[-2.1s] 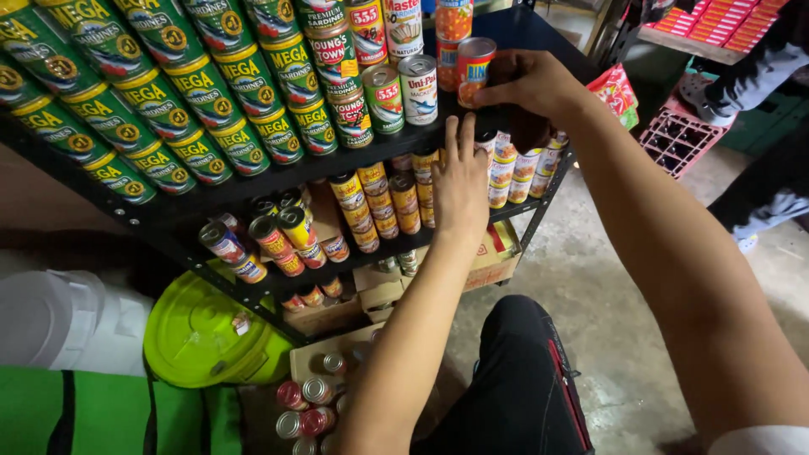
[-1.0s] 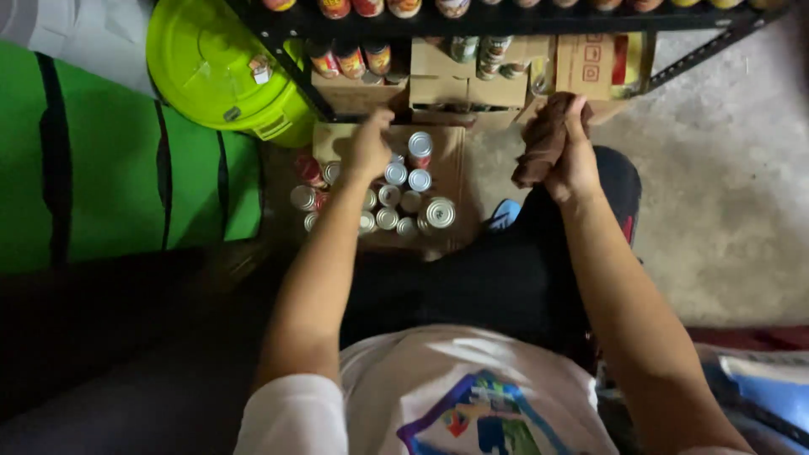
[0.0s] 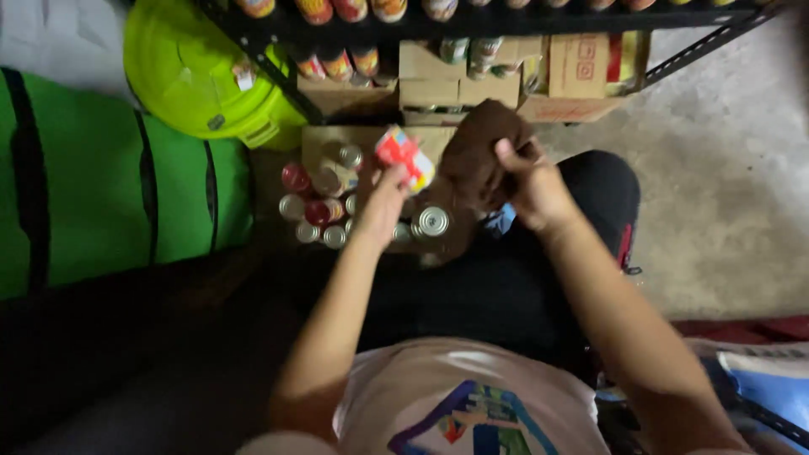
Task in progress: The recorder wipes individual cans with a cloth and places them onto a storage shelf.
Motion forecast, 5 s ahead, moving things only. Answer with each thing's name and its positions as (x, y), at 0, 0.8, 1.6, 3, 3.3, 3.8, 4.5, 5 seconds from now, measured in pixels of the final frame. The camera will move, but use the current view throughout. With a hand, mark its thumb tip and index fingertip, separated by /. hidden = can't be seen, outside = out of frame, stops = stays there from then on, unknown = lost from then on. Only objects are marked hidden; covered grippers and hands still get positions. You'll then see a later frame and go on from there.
brown cloth: (480, 154) (415, 162) (415, 183) (440, 99) (412, 145) (462, 147) (466, 158) (472, 162)
red-orange Bingo can: (404, 158) (418, 110) (418, 111) (431, 132) (415, 92) (390, 99) (420, 106) (441, 115)
left hand: (401, 163)/(401, 137) (393, 134)/(427, 129) (387, 131)/(434, 128) (396, 106)/(425, 85) (384, 113)/(424, 110) (342, 99)/(403, 87) (398, 107)/(438, 85) (438, 125)/(471, 105)
right hand: (500, 141)/(492, 124) (439, 208)/(412, 159) (445, 223)/(414, 186) (455, 143)/(436, 86) (457, 195)/(414, 144) (479, 183)/(450, 145) (463, 175)/(464, 146) (460, 172)/(474, 138)

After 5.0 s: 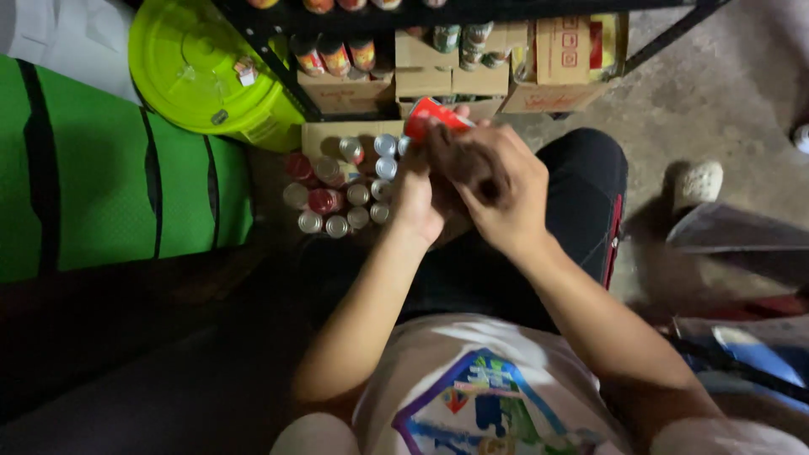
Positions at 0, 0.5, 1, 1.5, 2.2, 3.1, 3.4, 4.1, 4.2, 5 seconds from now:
brown cloth: (465, 162) (467, 158) (481, 140) (466, 171) (504, 164) outside outside outside (646, 68) (472, 159)
red-orange Bingo can: (434, 121) (438, 124) (435, 141) (433, 145) (460, 134) outside outside hidden hidden hidden
left hand: (431, 130)/(462, 111) (463, 154)/(444, 101) (434, 161)/(441, 112) (447, 166)/(442, 123) (461, 172)/(443, 115) outside outside (606, 37)/outside (504, 78)/(525, 57) (384, 183)/(372, 158)
right hand: (454, 173)/(465, 139) (466, 179)/(464, 139) (479, 167)/(472, 142) (471, 188)/(469, 158) (477, 170)/(486, 133) unknown

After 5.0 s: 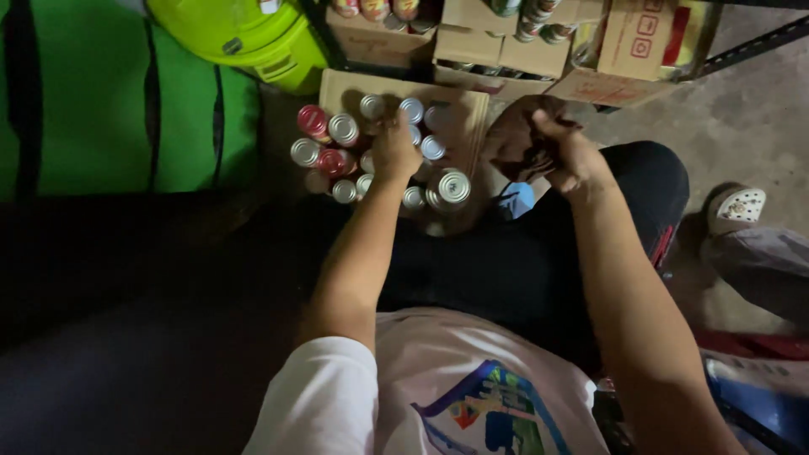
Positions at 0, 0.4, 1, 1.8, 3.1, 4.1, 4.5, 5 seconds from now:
brown cloth: (521, 136) (526, 121) (474, 75) (506, 59) (499, 71) (522, 114) (540, 115) (538, 107)
red-orange Bingo can: (411, 134) (411, 130) (445, 96) (477, 112) hidden (458, 59) (478, 85) (464, 60)
left hand: (415, 143)/(408, 114) (422, 151)/(402, 113) (436, 76)/(454, 57) (458, 75)/(486, 59) (454, 44)/(496, 24) (428, 23)/(478, 23) (456, 65)/(499, 59) (445, 60)/(477, 45)
right hand: (546, 109)/(538, 116) (543, 107)/(536, 103) (484, 122)/(487, 81) (492, 130)/(493, 63) (508, 139)/(504, 68) (528, 146)/(542, 97) (526, 121)/(552, 93) (507, 121)/(532, 94)

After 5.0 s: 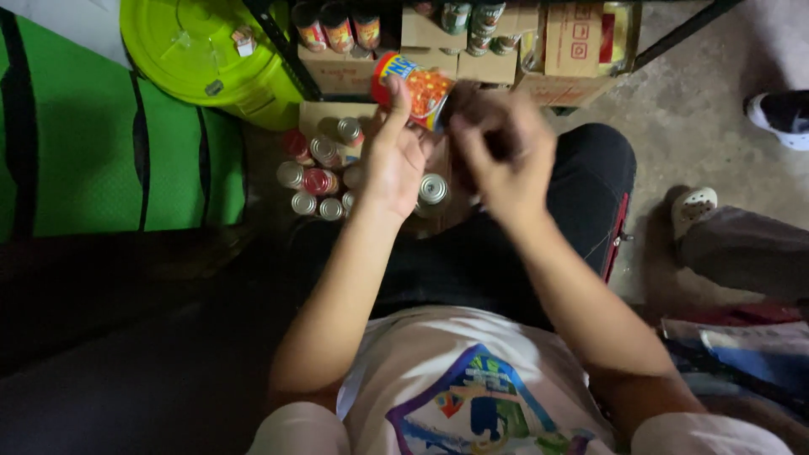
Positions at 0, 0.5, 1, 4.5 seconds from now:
brown cloth: (478, 120) (470, 112) (481, 114) (549, 136)
red-orange Bingo can: (412, 91) (419, 98) (426, 107) hidden
left hand: (394, 92)/(422, 78) (455, 127)/(449, 78) (425, 127)/(433, 68) (733, 222)/(669, 224)
right hand: (455, 135)/(470, 109) (470, 127)/(476, 97) (470, 129)/(467, 99) (571, 108)/(551, 120)

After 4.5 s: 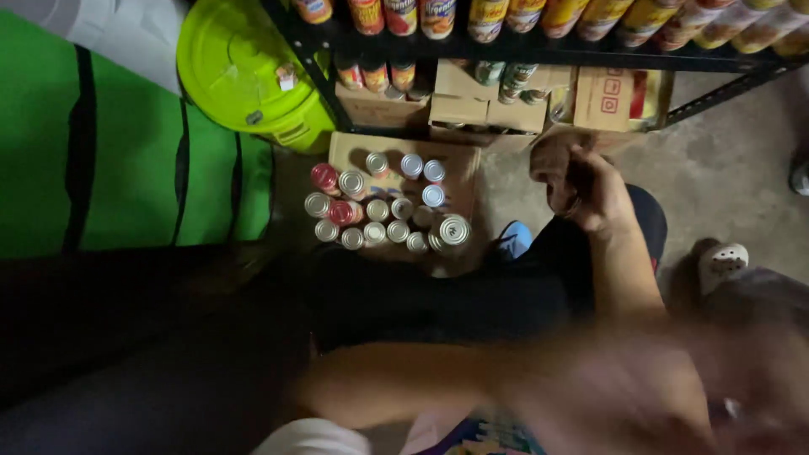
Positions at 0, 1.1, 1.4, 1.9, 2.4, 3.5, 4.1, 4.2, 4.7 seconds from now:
brown cloth: (559, 167) (504, 150) (456, 145) (418, 164) (414, 187) (428, 140) (406, 189) (429, 152) (486, 148)
red-orange Bingo can: (411, 166) (392, 158) (426, 161) (432, 119) (431, 117) hidden (403, 131) (422, 183) (396, 129)
left hand: (716, 274)/(655, 270) (393, 171)/(384, 141) (415, 154)/(430, 140) (419, 141)/(452, 129) (404, 114)/(439, 125) (397, 136)/(427, 123) (369, 129)/(419, 149) (390, 138)/(432, 138) (365, 119)/(401, 111)
right hand: (582, 141)/(561, 151) (503, 145)/(509, 122) (454, 160)/(458, 130) (442, 191)/(437, 136) (445, 214)/(425, 172) (440, 186)/(427, 133) (439, 221)/(409, 182) (444, 200)/(426, 152) (466, 152)/(475, 126)

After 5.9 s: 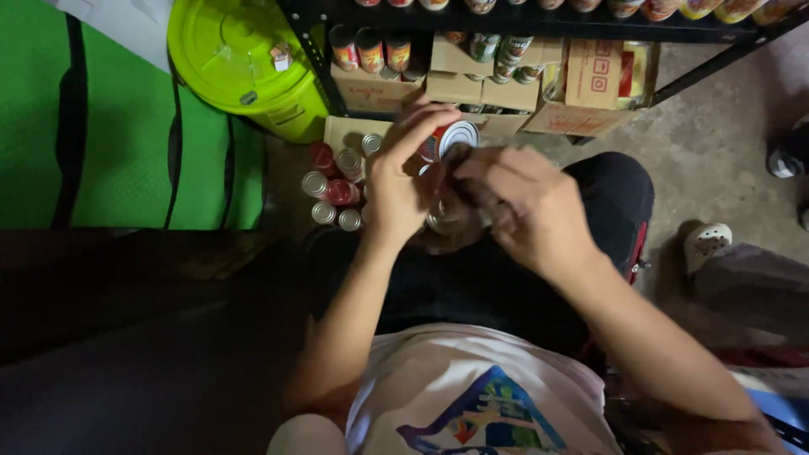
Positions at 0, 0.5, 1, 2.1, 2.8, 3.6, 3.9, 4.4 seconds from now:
brown cloth: (470, 190) (481, 164) (533, 170) outside outside outside outside outside
red-orange Bingo can: (449, 139) (436, 166) (420, 144) outside outside outside outside outside
left hand: (451, 165)/(451, 117) (444, 177)/(459, 128) (400, 138)/(424, 130) outside outside outside outside outside
right hand: (503, 201)/(473, 163) (498, 188)/(480, 150) (517, 170)/(525, 141) outside outside outside outside outside

